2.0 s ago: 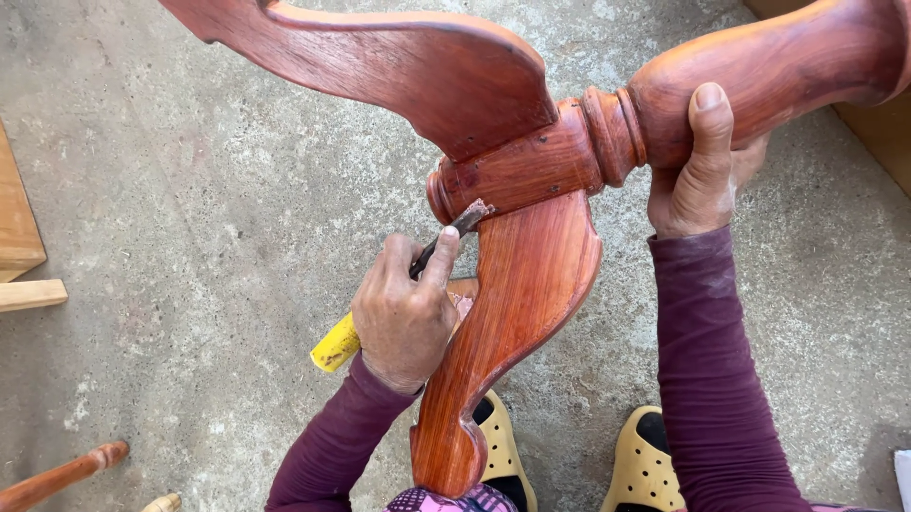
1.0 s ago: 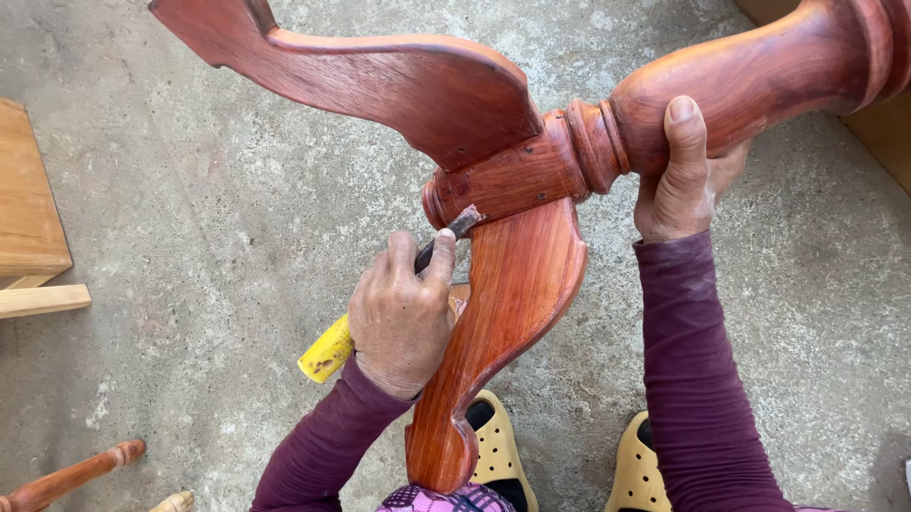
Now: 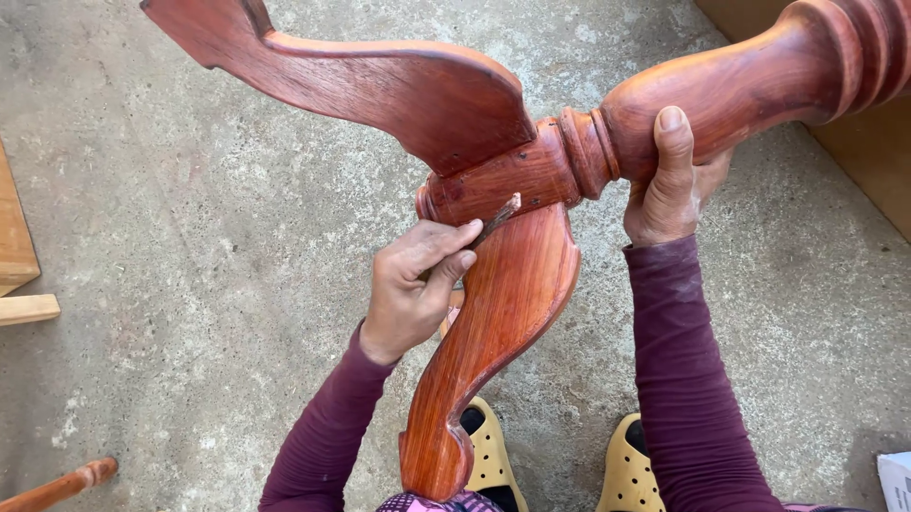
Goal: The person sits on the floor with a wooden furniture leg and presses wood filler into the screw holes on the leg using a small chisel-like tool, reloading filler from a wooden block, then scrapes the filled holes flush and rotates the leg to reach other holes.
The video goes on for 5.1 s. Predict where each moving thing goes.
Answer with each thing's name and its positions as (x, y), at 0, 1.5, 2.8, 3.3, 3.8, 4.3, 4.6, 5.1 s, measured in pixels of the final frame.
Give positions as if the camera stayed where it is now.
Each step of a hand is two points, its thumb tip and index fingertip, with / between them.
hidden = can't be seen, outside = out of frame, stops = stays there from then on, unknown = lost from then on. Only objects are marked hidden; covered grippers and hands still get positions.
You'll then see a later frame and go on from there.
reddish wooden pedestal table leg: (585, 151) (586, 148) (583, 160) (587, 159) (588, 166) stops
yellow-handled chisel: (458, 252) (435, 244) (443, 274) (457, 273) (475, 281) (478, 279) (456, 289) (441, 286)
left hand: (467, 253)/(477, 223) (456, 257)/(487, 220) (489, 255)/(498, 219) (509, 249)/(508, 225) (523, 257)/(522, 230) (521, 258)/(524, 230) (503, 266)/(507, 241) (480, 268)/(491, 243)
right hand: (677, 125)/(711, 81) (681, 123)/(708, 82) (669, 132)/(723, 92) (672, 130)/(721, 98) (670, 137)/(714, 106) (670, 140)/(716, 111) stops

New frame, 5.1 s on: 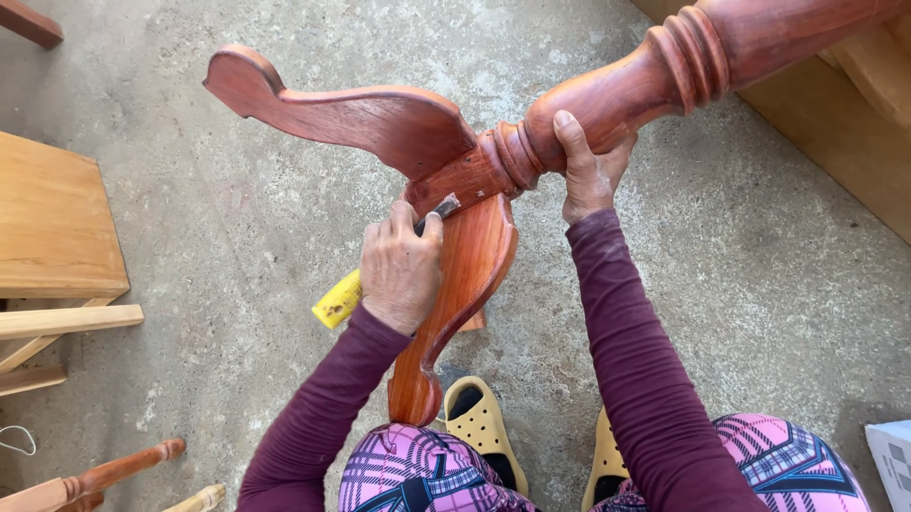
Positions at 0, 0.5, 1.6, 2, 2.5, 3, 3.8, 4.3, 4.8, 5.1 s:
reddish wooden pedestal table leg: (515, 155) (511, 156) (527, 136) (530, 132) (513, 152) stops
yellow-handled chisel: (390, 256) (376, 128) (462, 111) (473, 104) (369, 217) (410, 256) (412, 256) (410, 255) (409, 254) (403, 257)
left hand: (422, 240)/(428, 219) (437, 167)/(418, 177) (501, 163)/(489, 170) (506, 154)/(487, 162) (422, 201)/(442, 177) (438, 245)/(448, 203) (443, 238)/(443, 199) (443, 242)/(445, 202) (444, 238)/(445, 199) (436, 243)/(437, 205)

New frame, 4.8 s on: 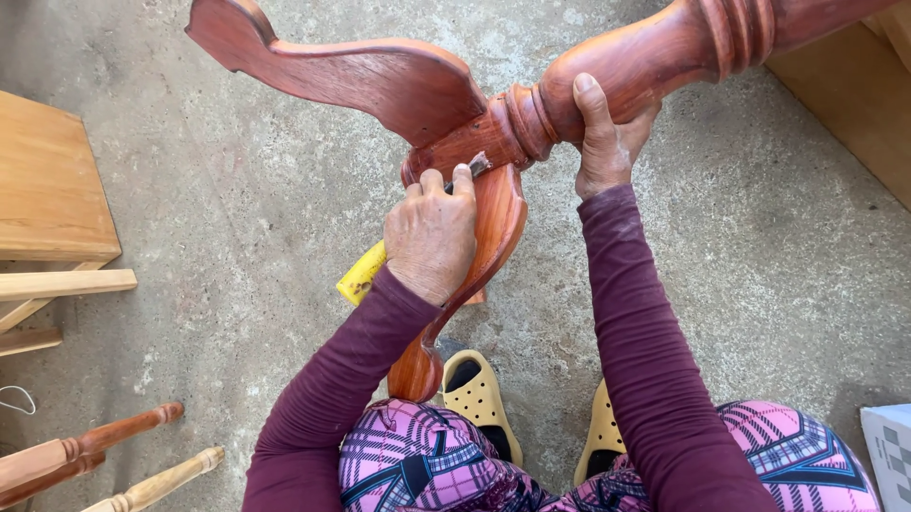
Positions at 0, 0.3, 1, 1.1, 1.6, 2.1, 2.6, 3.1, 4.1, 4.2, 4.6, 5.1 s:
yellow-handled chisel: (416, 223) (408, 226) (420, 226) (425, 222) (372, 226) (409, 220) (398, 190) (407, 179) (396, 169) (397, 168) (386, 163) (390, 176)
left hand: (453, 208)/(455, 166) (444, 213)/(447, 172) (460, 209)/(464, 167) (467, 205)/(472, 162) (404, 200)/(410, 160) (410, 207)/(431, 179) (419, 181)/(426, 140) (429, 167)/(435, 127) (425, 162)/(450, 136) (424, 164)/(450, 136) (413, 158)/(440, 127) (418, 154)/(427, 121)
right hand: (585, 87)/(645, 65) (585, 89)/(647, 65) (586, 89)/(645, 67) (586, 89)/(645, 66) (585, 89)/(639, 65) (590, 90)/(645, 63) (588, 85)/(637, 58) (586, 80)/(642, 52) (583, 79)/(632, 49) (582, 78)/(630, 51) (581, 79)/(621, 54) (574, 73)/(591, 72)

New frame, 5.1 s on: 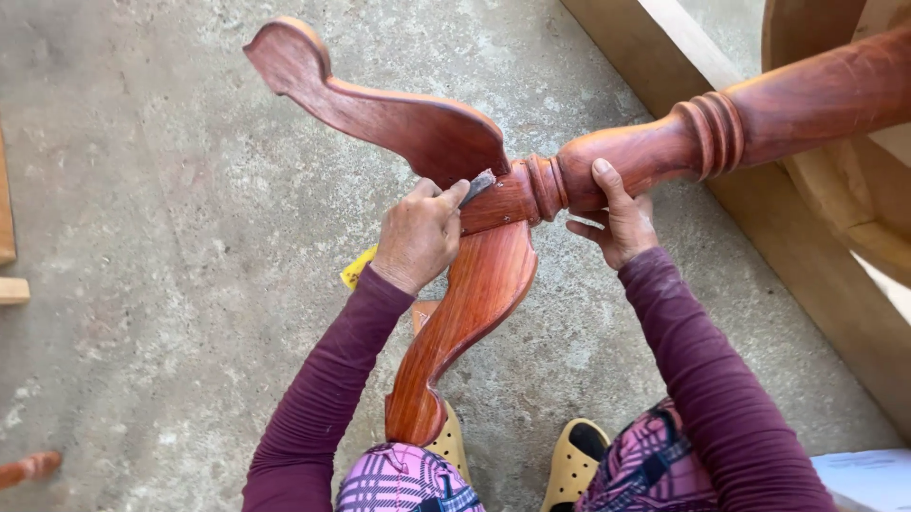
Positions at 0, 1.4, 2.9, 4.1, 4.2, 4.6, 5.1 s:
yellow-handled chisel: (420, 226) (406, 216) (404, 198) (394, 195) (375, 205) (358, 266) (394, 283)
left hand: (452, 211)/(465, 182) (443, 216)/(466, 189) (453, 205)/(473, 189) (446, 190)/(464, 179) (429, 189)/(442, 171) (389, 239)/(390, 219) (398, 249)/(416, 238)
right hand: (601, 168)/(600, 166) (600, 165)/(596, 165) (601, 167)/(595, 167) (603, 167)/(600, 165) (605, 166)/(604, 162) (608, 162)/(614, 158) (622, 156)/(622, 148)

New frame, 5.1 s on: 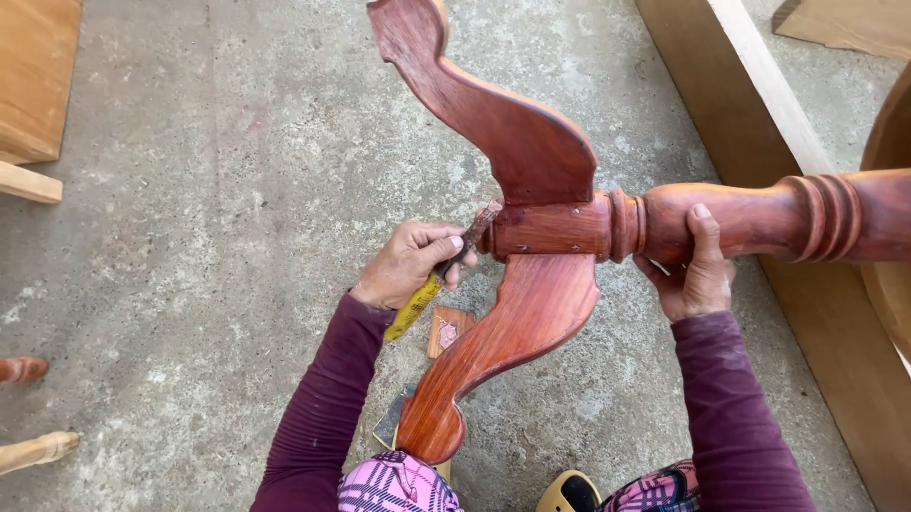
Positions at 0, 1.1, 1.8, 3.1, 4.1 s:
reddish wooden pedestal table leg: (623, 225) (619, 202) stops
yellow-handled chisel: (440, 272) (391, 291) (374, 307) (373, 327) (384, 318)
small wooden block with pink filler: (450, 333) (450, 333) (450, 333) (441, 268) (439, 273)
left hand: (455, 240)/(474, 234) (390, 261)/(409, 264) (378, 295)/(386, 283) (404, 309)/(404, 311) (416, 305)/(413, 309)
right hand: (701, 216)/(693, 209) (675, 258)/(652, 222) (470, 371)/(492, 304) (454, 308)/(462, 245) (453, 309)/(454, 245)

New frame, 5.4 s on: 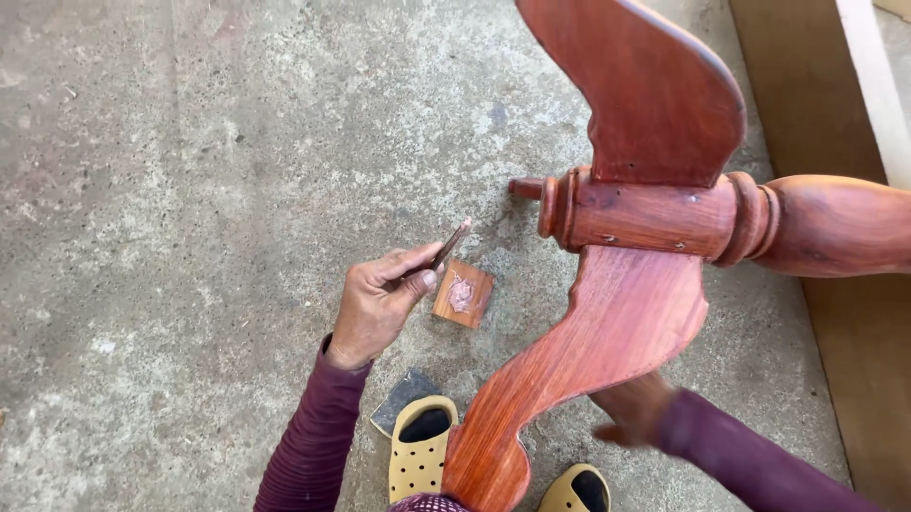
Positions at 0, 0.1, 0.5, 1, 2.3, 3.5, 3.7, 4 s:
reddish wooden pedestal table leg: (746, 219) (746, 219) (746, 219) (762, 220) (757, 223) (762, 228) (756, 230) (754, 229)
yellow-handled chisel: (413, 279) (417, 273) (488, 225) (521, 212) (532, 205) (533, 223) stops
left hand: (431, 277)/(436, 242) (440, 275)/(445, 241) (509, 228)/(543, 196) (541, 217)/(582, 183) (550, 204)/(589, 176) (565, 220)/(593, 184) (570, 220)/(599, 181) (557, 233)/(596, 183)
right hand: (594, 435)/(572, 365) (635, 467)/(605, 392) (749, 273)/(834, 185) (731, 244)/(821, 170) (733, 255)/(817, 171) (743, 257)/(810, 185) (739, 260)/(806, 187) (739, 254)/(804, 192)

